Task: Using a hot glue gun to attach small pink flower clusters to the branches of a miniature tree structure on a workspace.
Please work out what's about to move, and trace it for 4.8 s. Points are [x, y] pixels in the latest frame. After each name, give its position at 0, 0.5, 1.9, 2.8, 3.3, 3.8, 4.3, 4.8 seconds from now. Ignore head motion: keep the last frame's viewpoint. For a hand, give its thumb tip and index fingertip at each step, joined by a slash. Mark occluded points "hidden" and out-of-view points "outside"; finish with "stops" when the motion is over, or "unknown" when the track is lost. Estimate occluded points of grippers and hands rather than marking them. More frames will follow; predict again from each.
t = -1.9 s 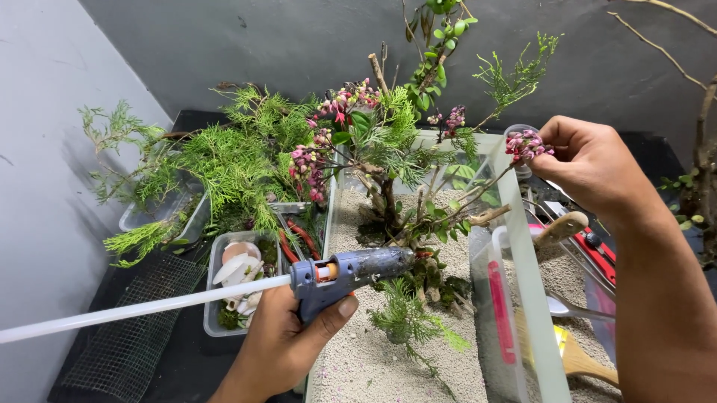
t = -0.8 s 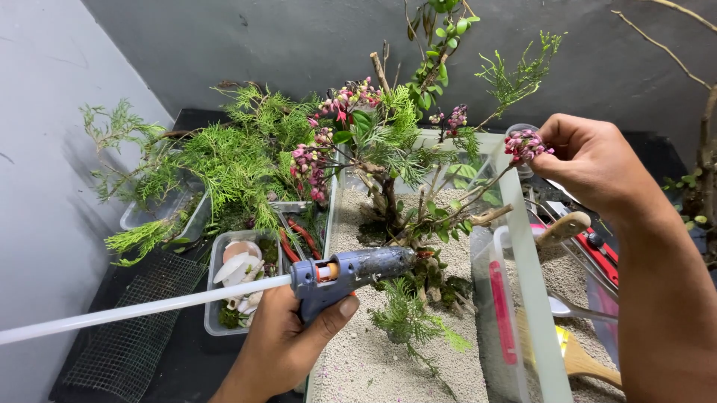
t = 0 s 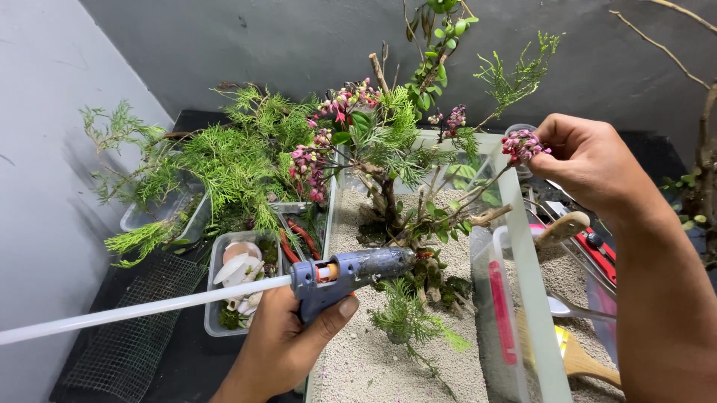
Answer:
left hand: [351, 306]/[355, 299] [352, 304]/[354, 304] [351, 305]/[352, 304] [351, 306]/[359, 293] [352, 304]/[357, 297] [353, 302]/[352, 307] [353, 304]/[349, 312] [351, 304]/[357, 298]
right hand: [528, 156]/[531, 158] [526, 156]/[530, 158] [518, 156]/[518, 153] [516, 158]/[516, 150] [523, 160]/[521, 153] [551, 149]/[535, 148] [542, 162]/[526, 122] [528, 169]/[515, 120]

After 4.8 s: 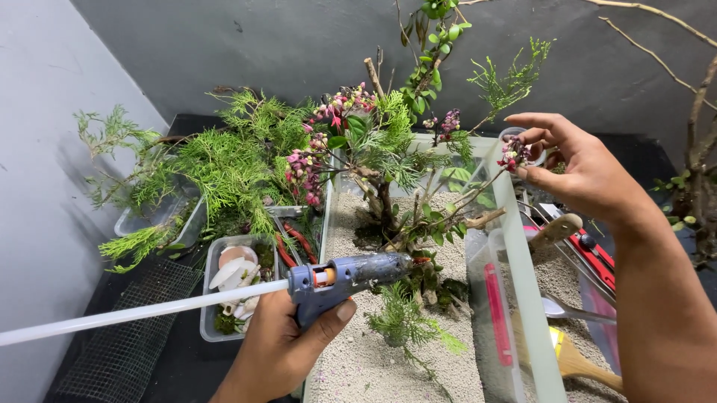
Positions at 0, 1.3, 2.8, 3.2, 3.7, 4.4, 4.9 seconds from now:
left hand: [347, 308]/[353, 301] [348, 305]/[352, 302] [349, 306]/[347, 312] [350, 307]/[338, 322] [348, 307]/[341, 320] [349, 306]/[337, 321] [350, 303]/[350, 298]
right hand: [521, 172]/[508, 124] [529, 168]/[523, 127] [534, 145]/[529, 144] [529, 154]/[526, 152] [515, 155]/[527, 146] [513, 159]/[520, 144] [512, 152]/[522, 142]

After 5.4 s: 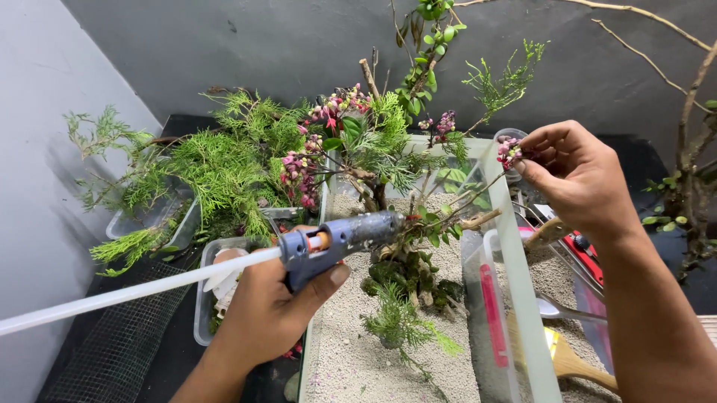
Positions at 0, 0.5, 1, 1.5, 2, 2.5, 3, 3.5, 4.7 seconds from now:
blue hot glue gun: [334, 241] [343, 233] [343, 226] stops
left hand: [340, 274]/[331, 284] [352, 262]/[348, 258] [350, 259]/[345, 259] [350, 258]/[345, 258] [350, 259]/[343, 266] [350, 257]/[345, 256] [350, 257]/[347, 254] stops
right hand: [518, 164]/[523, 146] [520, 167]/[532, 147] [517, 162]/[526, 143] [515, 159]/[524, 139] [516, 161]/[523, 138] [515, 162]/[522, 140] [515, 160]/[525, 140] [515, 160]/[522, 139] [562, 170]/[555, 123]

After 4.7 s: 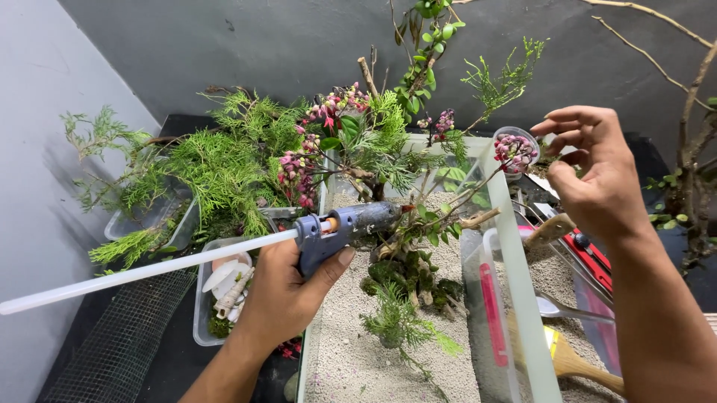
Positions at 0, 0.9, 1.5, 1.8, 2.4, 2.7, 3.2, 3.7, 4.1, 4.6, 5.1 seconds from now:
blue hot glue gun: [341, 226] [339, 221] [340, 222] [340, 223] [339, 222] [339, 222] [338, 222] [340, 222] [340, 223] [314, 222] [312, 232]
left hand: [350, 260]/[348, 249] [349, 260]/[342, 260] [350, 260]/[347, 257] [349, 260]/[345, 263] [349, 262]/[333, 276] [349, 261]/[328, 278] [350, 259]/[335, 273] [350, 260]/[337, 270] [350, 258]/[337, 272] [325, 262]/[318, 228] [313, 297]/[279, 203]
right hand: [562, 168]/[555, 121] [574, 165]/[566, 151] [551, 159]/[542, 140] [527, 171]/[522, 148] [521, 167]/[513, 154] [522, 171]/[512, 154] [523, 176]/[508, 150] [521, 173]/[508, 148] [545, 179]/[524, 147] [572, 189]/[560, 156] [419, 306]/[401, 278]

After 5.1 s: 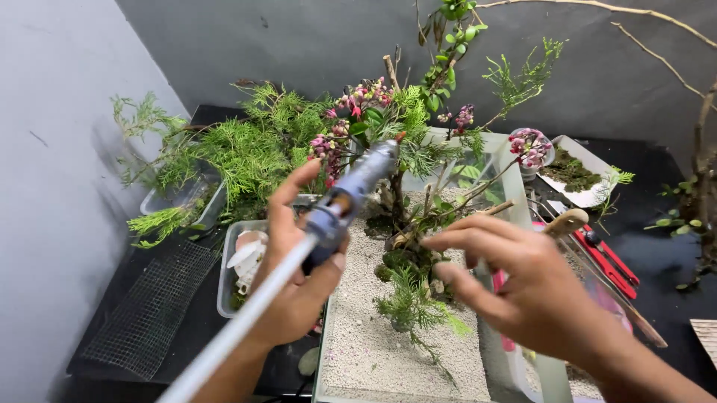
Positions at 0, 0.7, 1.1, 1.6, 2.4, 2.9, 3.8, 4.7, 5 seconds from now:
blue hot glue gun: [347, 199] [392, 221] [403, 221] [443, 240] [387, 232] [396, 227] [370, 254] [365, 244] [364, 245]
pink and red flower sprig with green leaves: hidden hidden hidden hidden [288, 310] [302, 294] [223, 218] [229, 203] [231, 204]
left hand: [346, 256]/[319, 172] [387, 271]/[341, 178] [388, 283]/[353, 179] [370, 287]/[356, 178] [281, 282]/[284, 273] [277, 294]/[272, 293] [231, 250]/[235, 242] [234, 234]/[228, 229] [250, 234]/[241, 224]
right hand: [439, 273]/[423, 249] [395, 301]/[389, 253] [380, 287]/[390, 258] [383, 284]/[386, 252] [335, 287]/[330, 274] [351, 283]/[341, 262] [341, 315]/[333, 308] [352, 303]/[323, 276] [351, 304]/[324, 264]

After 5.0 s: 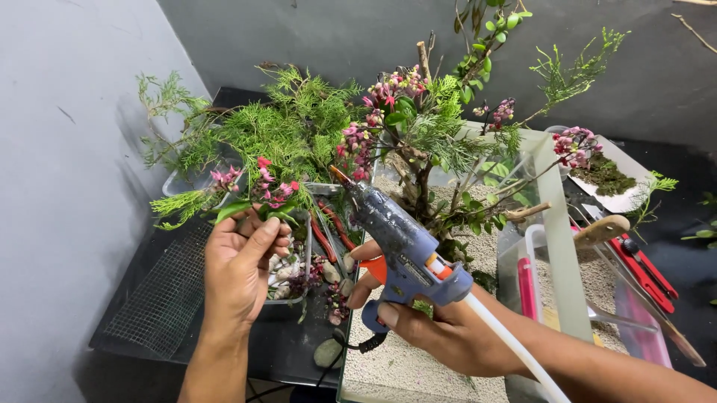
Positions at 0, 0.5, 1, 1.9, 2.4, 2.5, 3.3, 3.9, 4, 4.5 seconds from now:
blue hot glue gun: [400, 244] [392, 255] [403, 247] [395, 235] [404, 207] [398, 208] [364, 159] [365, 161] [364, 162] [332, 144]
pink and red flower sprig with green leaves: [257, 191] [247, 195] [233, 191] [262, 283] [341, 340] [351, 341] [389, 277] [404, 274] [410, 271] [475, 273]
left hand: [274, 224]/[265, 212] [253, 216]/[263, 209] [253, 203]/[257, 189] [239, 296]/[304, 252] [335, 329]/[376, 322] [361, 327]/[384, 320] [385, 270]/[387, 244] [389, 272]/[384, 248] [397, 267]/[399, 247] [359, 256]/[336, 266]
right hand: [385, 305]/[356, 261] [380, 321]/[347, 266] [390, 308]/[356, 265] [370, 302]/[358, 250] [368, 278]/[368, 215] [362, 275]/[368, 221] [406, 272]/[400, 255] [416, 264]/[396, 247] [413, 268]/[392, 247] [490, 274]/[473, 252]

